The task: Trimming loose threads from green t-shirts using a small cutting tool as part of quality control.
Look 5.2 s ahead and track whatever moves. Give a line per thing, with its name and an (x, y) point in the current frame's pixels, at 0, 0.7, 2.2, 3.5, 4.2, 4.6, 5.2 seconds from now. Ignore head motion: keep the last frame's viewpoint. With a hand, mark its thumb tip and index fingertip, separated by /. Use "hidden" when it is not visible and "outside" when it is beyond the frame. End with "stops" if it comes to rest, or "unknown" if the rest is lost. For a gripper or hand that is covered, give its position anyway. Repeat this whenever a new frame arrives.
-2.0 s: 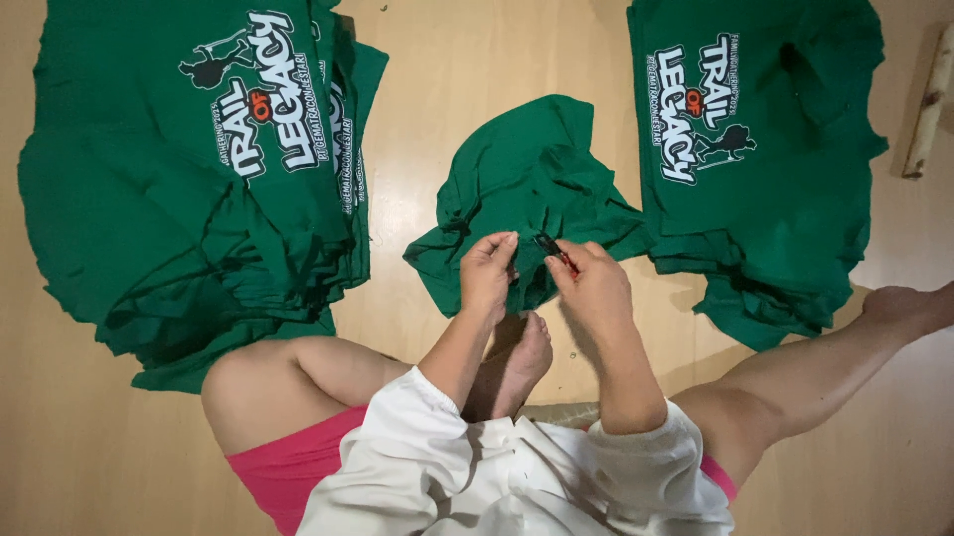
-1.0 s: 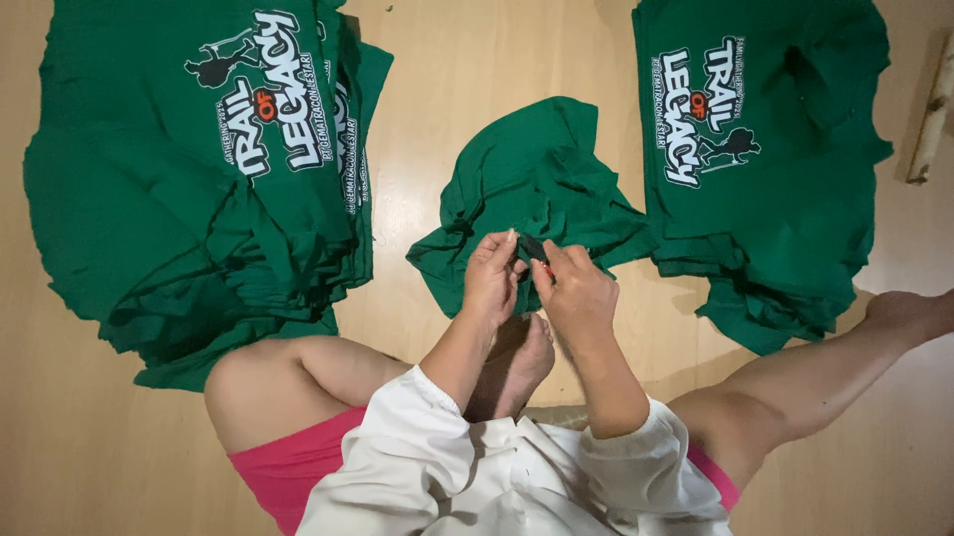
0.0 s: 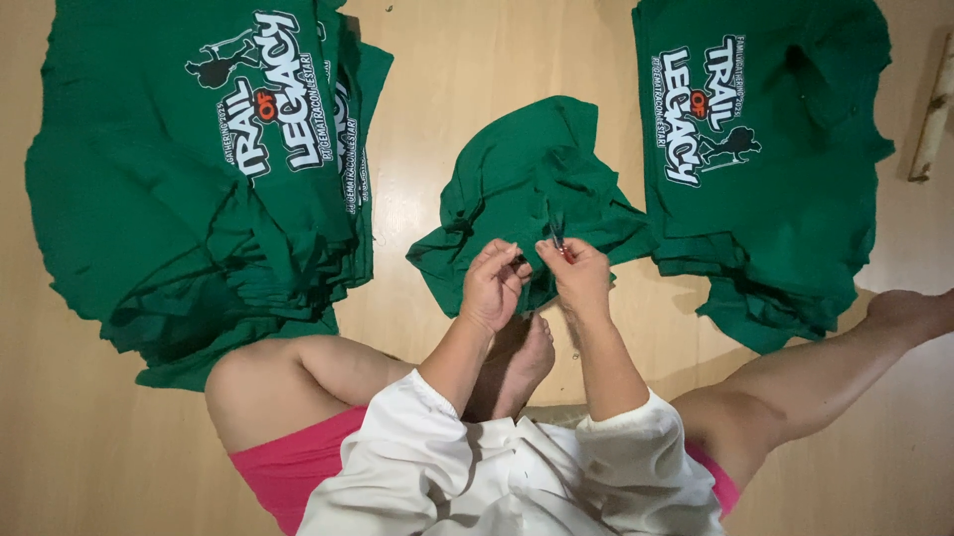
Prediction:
red and black thread snips: (559, 240) (565, 264) (565, 250) stops
left hand: (514, 246)/(512, 252) (509, 226)/(499, 260) (532, 254)/(501, 259) (537, 259)/(511, 263) stops
right hand: (543, 244)/(552, 241) (547, 263)/(551, 264) (564, 260)/(564, 239) stops

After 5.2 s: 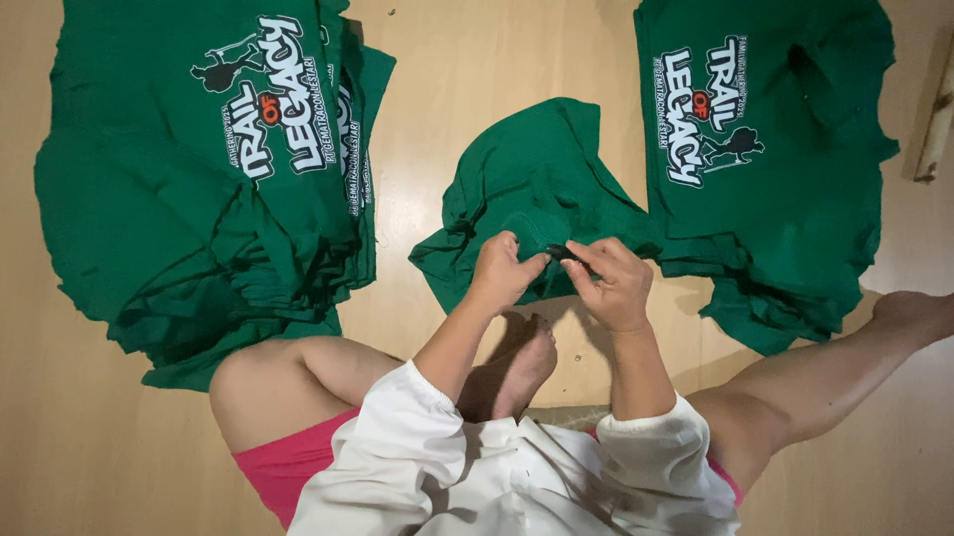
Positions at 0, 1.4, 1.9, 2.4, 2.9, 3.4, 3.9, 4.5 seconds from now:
red and black thread snips: (566, 255) (578, 259) (607, 248) (594, 257) (578, 254) (585, 250) (577, 256) (573, 258)
left hand: (541, 256)/(514, 260) (544, 256)/(518, 259) (541, 256)/(514, 258) (537, 234)/(518, 250) (547, 252)/(521, 257) stops
right hand: (569, 258)/(567, 244) (569, 262)/(573, 246) (600, 243)/(599, 223) (570, 250)/(575, 253) (568, 256)/(578, 241) (583, 253)/(582, 248) (575, 252)/(574, 251) (569, 261)/(577, 255)

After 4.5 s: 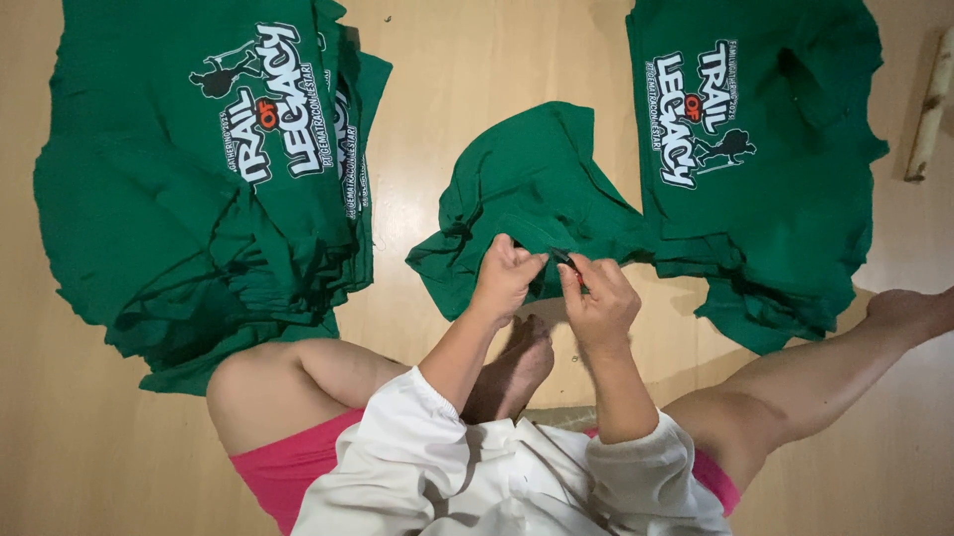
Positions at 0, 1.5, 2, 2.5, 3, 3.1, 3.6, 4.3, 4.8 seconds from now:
red and black thread snips: (568, 262) (602, 255) (591, 254) (587, 253) (555, 266) (571, 261) (572, 257) (566, 261) (598, 238)
left hand: (544, 257)/(516, 259) (541, 260)/(517, 259) (535, 261)/(505, 253) (535, 264)/(505, 258) (531, 262)/(501, 258) (528, 261)/(499, 258) (515, 264)/(497, 249) (534, 264)/(507, 231) (531, 261)/(511, 239)
right hand: (564, 265)/(572, 259) (585, 247)/(580, 239) (573, 247)/(568, 242) (574, 240)/(570, 242) (559, 251)/(557, 254) (567, 242)/(562, 250) (556, 260)/(554, 253) (547, 261)/(546, 248) (576, 239)/(568, 245)

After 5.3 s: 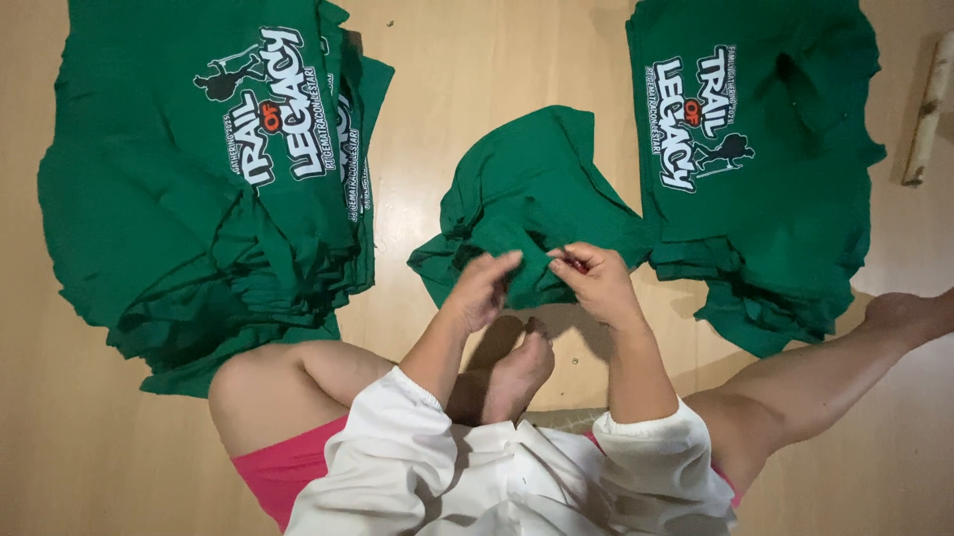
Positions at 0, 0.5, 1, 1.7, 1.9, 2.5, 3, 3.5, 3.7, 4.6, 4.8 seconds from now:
red and black thread snips: (571, 261) (578, 262) (607, 260) (591, 272) (626, 256) (649, 251) (609, 251) (546, 265) (579, 247) (549, 268) (556, 262)
left hand: (536, 241)/(517, 261) (495, 246)/(506, 235) (487, 238)/(498, 248) (465, 240)/(480, 235) (464, 236)/(479, 231) (471, 230)/(490, 240) (518, 266)/(504, 236) (503, 272)/(491, 254) (514, 265)/(501, 241) (509, 270)/(496, 249) (513, 273)/(500, 254)
right hand: (553, 263)/(554, 261) (560, 265)/(556, 257) (591, 259)/(589, 265) (582, 294)/(591, 276) (631, 269)/(629, 249) (646, 257)/(649, 244) (601, 254)/(605, 231) (536, 255)/(537, 260) (560, 245)/(559, 259) (536, 261)/(537, 258) (542, 254)/(542, 257)

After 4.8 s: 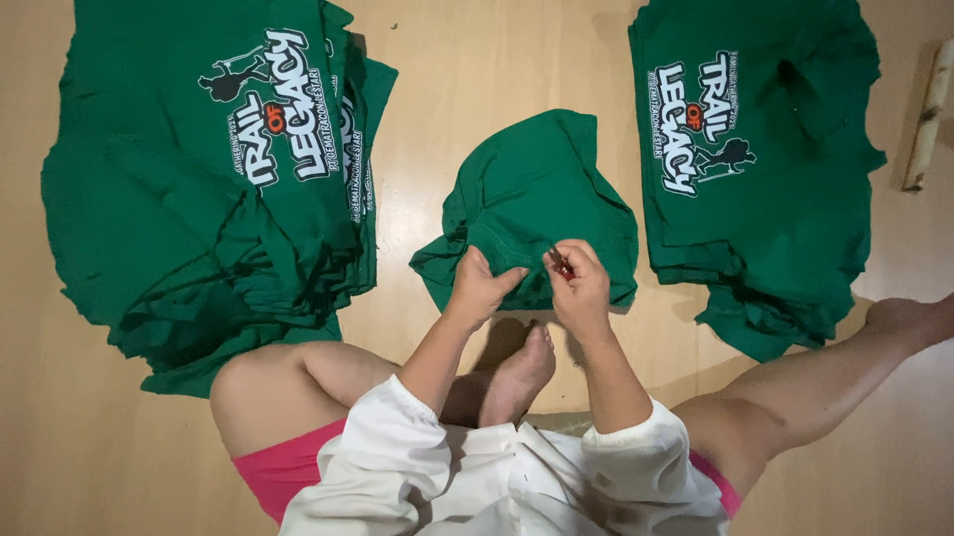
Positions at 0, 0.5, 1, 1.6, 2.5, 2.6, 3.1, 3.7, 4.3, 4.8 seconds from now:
red and black thread snips: (560, 264) (574, 251) (574, 266) (597, 283) (573, 251) (594, 260) (594, 271) (588, 246) (589, 246) (585, 256)
left hand: (516, 275)/(504, 255) (515, 280)/(505, 269) (513, 246)/(518, 275) (516, 271)/(509, 273) (524, 247)/(518, 268) (479, 238)/(493, 246) (510, 267)/(496, 267) (533, 286)/(515, 283) (532, 262)/(520, 266) (558, 278)/(536, 259)
right hand: (547, 256)/(547, 259) (560, 246)/(555, 256) (555, 264)/(557, 267) (581, 279)/(583, 281) (556, 253)/(552, 259) (577, 260)/(573, 268) (576, 261)/(574, 268) (572, 234)/(569, 250) (575, 232)/(573, 252) (570, 244)/(571, 248)

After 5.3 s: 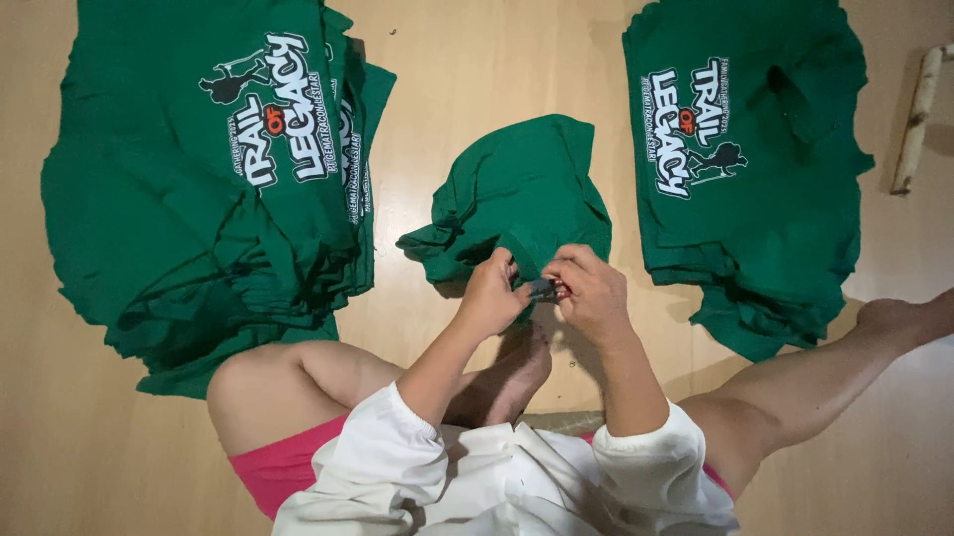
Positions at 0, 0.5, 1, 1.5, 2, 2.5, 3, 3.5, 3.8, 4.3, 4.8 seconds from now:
red and black thread snips: (549, 289) (556, 294) (571, 284) (545, 297) (567, 282) (555, 288) (545, 281) (571, 263) (583, 270) (594, 269) (607, 288)
left hand: (524, 289)/(516, 266) (528, 291)/(527, 264) (522, 284)/(523, 258) (523, 289)/(524, 260) (516, 287)/(505, 269) (522, 283)/(507, 267) (523, 285)/(515, 261) (523, 262)/(519, 278) (520, 246)/(525, 254) (542, 270)/(539, 290) (561, 280)/(557, 286)
right hand: (549, 274)/(547, 275) (549, 279)/(546, 279) (563, 268)/(558, 276) (542, 274)/(547, 281) (557, 283)/(562, 260) (541, 291)/(553, 267) (542, 287)/(544, 274) (547, 265)/(551, 276) (569, 265)/(569, 280) (584, 271)/(587, 261) (588, 273)/(588, 268)

